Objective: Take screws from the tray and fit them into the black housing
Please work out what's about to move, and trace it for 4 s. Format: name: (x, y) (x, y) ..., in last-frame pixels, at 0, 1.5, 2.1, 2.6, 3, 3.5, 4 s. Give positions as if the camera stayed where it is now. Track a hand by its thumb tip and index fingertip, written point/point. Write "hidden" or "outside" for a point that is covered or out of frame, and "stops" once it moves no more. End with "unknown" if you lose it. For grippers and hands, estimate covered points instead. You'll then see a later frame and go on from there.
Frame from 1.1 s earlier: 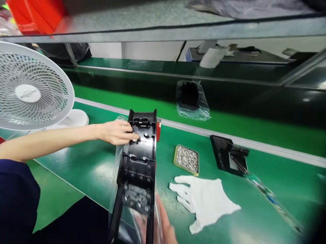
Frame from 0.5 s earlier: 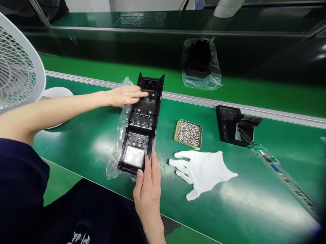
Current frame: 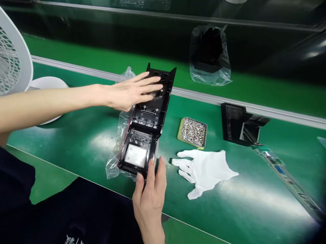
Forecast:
left hand: (136, 98)/(150, 97) (165, 220)/(177, 216) (209, 146)/(198, 144) unknown
right hand: (142, 174)/(155, 158) (189, 130)/(200, 134) (209, 144)/(213, 147) (209, 167)/(210, 162) (206, 185)/(212, 181) (205, 192)/(213, 188) (208, 203)/(218, 200)

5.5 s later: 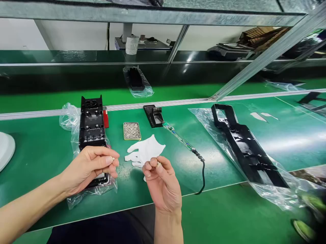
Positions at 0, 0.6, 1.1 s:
small silver screw: (158, 164) (147, 159) (132, 160)
small silver screw: (113, 159) (106, 154) hidden
left hand: (116, 159)/(118, 155) (108, 153)/(110, 152) (66, 149)/(68, 149)
right hand: (157, 164)/(160, 158) (145, 159)/(147, 154) (131, 160)/(132, 158)

